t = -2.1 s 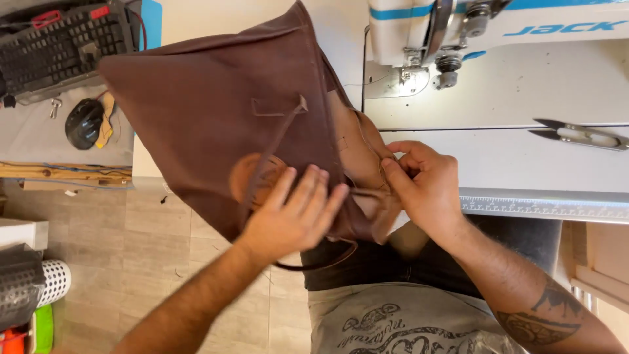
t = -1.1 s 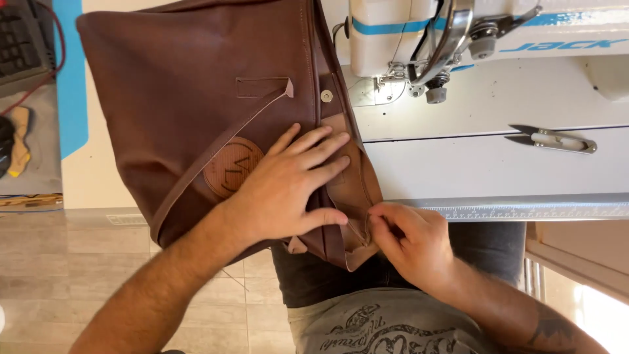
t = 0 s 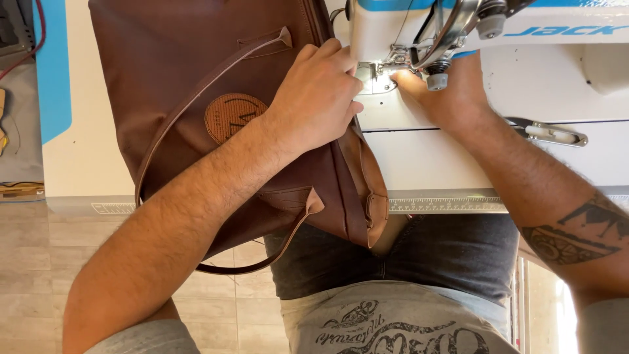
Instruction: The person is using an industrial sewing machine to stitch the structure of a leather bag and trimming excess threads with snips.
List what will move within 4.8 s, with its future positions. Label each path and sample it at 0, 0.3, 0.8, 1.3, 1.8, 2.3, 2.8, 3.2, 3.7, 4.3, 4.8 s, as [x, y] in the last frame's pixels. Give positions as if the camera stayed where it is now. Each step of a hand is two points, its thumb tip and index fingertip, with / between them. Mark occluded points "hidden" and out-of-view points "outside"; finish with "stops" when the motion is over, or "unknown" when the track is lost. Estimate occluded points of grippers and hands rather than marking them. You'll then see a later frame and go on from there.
brown leather tote bag: [234, 110] [237, 104] [236, 104] [230, 114] [228, 119] [225, 120] [225, 113] [252, 81] [262, 64] [260, 74] [260, 75]
left hand: [360, 109]/[349, 97] [362, 101]/[354, 44] [347, 155]/[334, 112] [373, 238]/[354, 160] [371, 230]/[355, 160] [371, 222]/[351, 162] [307, 197]/[305, 184] [315, 167]/[327, 151] [316, 132]/[330, 116] [321, 140]/[325, 125] [317, 138]/[324, 121]
right hand: [397, 69]/[424, 46] [409, 75]/[425, 44] [492, 8]/[490, 13] [377, 165]/[379, 155] [364, 160]/[361, 155] [371, 153]/[359, 152] [383, 149]/[356, 150] [374, 149]/[373, 123] [402, 117]/[379, 92] [381, 133]/[387, 101] [383, 126]/[382, 94]

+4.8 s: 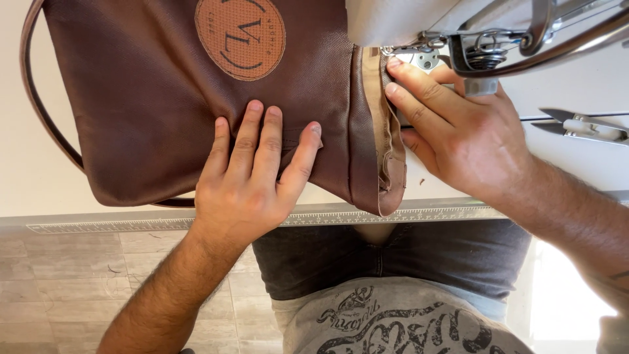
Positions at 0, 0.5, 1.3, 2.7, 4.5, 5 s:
brown leather tote bag: [218, 61] [218, 62] [217, 58] [218, 47] stops
left hand: [305, 148]/[314, 126] [305, 148]/[316, 125] [307, 152]/[320, 125] [386, 208]/[377, 130] [391, 183]/[369, 114] [392, 186]/[371, 116]
right hand: [392, 128]/[391, 82] [388, 127]/[390, 81] [392, 127]/[389, 81] [390, 119]/[402, 108] unknown

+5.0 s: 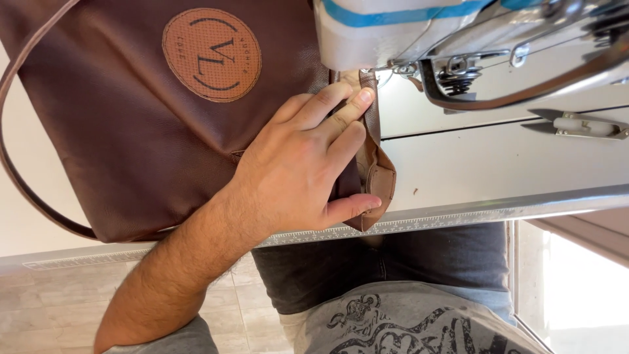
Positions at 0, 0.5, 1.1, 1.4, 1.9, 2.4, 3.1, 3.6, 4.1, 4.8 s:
left hand: [380, 202]/[353, 134] [376, 195]/[349, 137] [374, 197]/[352, 129] [374, 197]/[347, 134] [371, 200]/[349, 134] [371, 197]/[351, 130] [370, 195]/[346, 129] [370, 196]/[349, 129] [372, 195]/[350, 128] [376, 194]/[357, 122]

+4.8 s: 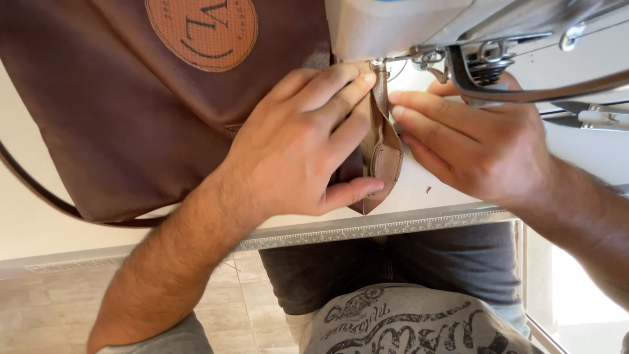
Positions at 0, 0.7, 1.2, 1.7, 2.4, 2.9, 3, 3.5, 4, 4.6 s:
brown leather tote bag: [185, 57] [181, 58] [169, 58] [177, 59] [178, 78] [182, 57] [185, 58] [183, 56] [183, 54] [181, 49]
left hand: [384, 186]/[362, 108] [378, 188]/[369, 162] [367, 188]/[345, 207] [365, 187]/[396, 176] [388, 212]/[405, 199] [356, 185]/[380, 116] [350, 188]/[382, 112] [347, 184]/[378, 106] [346, 181]/[375, 104] [339, 169]/[377, 94]
right hand: [400, 128]/[396, 110] [394, 128]/[393, 137] [395, 142]/[389, 145] [394, 147]/[405, 143] [393, 137]/[390, 138] [395, 138]/[392, 139] [395, 140]/[392, 138] [404, 124]/[385, 114] [404, 121]/[378, 104] [406, 122]/[378, 95]

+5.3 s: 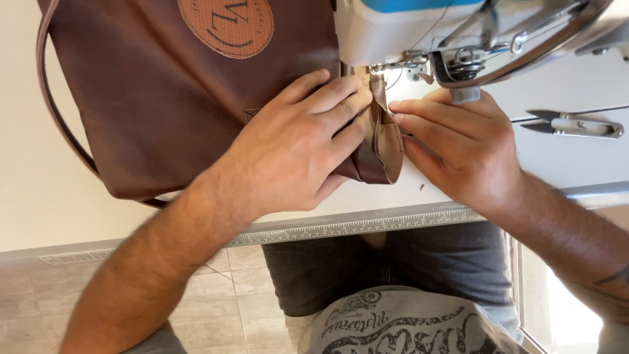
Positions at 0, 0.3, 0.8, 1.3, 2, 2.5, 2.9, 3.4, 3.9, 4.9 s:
brown leather tote bag: [206, 47] [204, 40] [191, 34] [136, 94] [197, 100] [229, 86] [235, 95] [221, 101] [215, 99] [216, 92]
left hand: [347, 177]/[368, 108] [334, 140]/[371, 69] [309, 148]/[270, 110] [274, 208]/[253, 238] [383, 207]/[357, 194] [345, 184]/[348, 129] [360, 193]/[389, 149] [374, 195]/[380, 166] [369, 187]/[378, 160] [358, 158]/[365, 125]
right hand: [394, 126]/[399, 120] [386, 137]/[395, 134] [381, 174]/[390, 133] [373, 204]/[384, 149] [380, 195]/[368, 198] [382, 204]/[367, 194] [431, 182]/[424, 174] [396, 150]/[406, 143] [394, 144]/[400, 141] [409, 137]/[389, 136]

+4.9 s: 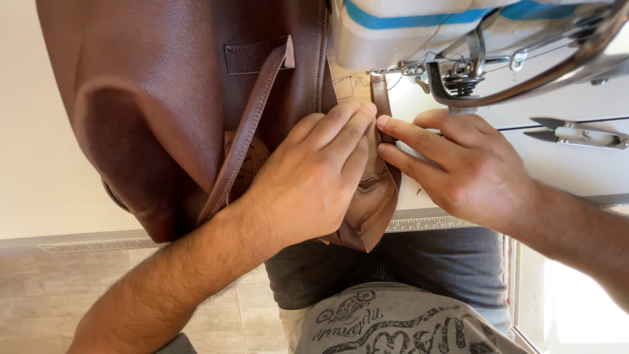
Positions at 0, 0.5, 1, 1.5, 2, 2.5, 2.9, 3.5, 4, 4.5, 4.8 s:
brown leather tote bag: [214, 93] [217, 87] [217, 80] [215, 80] [215, 82] [213, 79] [211, 73] [215, 82] [215, 88] [213, 87] [213, 82]
left hand: [356, 165]/[364, 132] [356, 164]/[364, 126] [355, 158]/[373, 117] [353, 157]/[367, 122] [346, 160]/[363, 124] [342, 152]/[355, 122] [345, 144]/[356, 117] [384, 247]/[369, 160] [356, 193]/[355, 194] [340, 187]/[336, 207] [359, 198]/[369, 169]
right hand: [408, 147]/[388, 144] [404, 151]/[386, 134] [390, 146]/[388, 127] [389, 143]/[390, 120] [386, 145]/[391, 125] [382, 145]/[387, 117] [382, 145]/[385, 113] [390, 142]/[394, 136] [396, 138]/[391, 142] [383, 154]/[381, 152] [380, 145]/[385, 149]

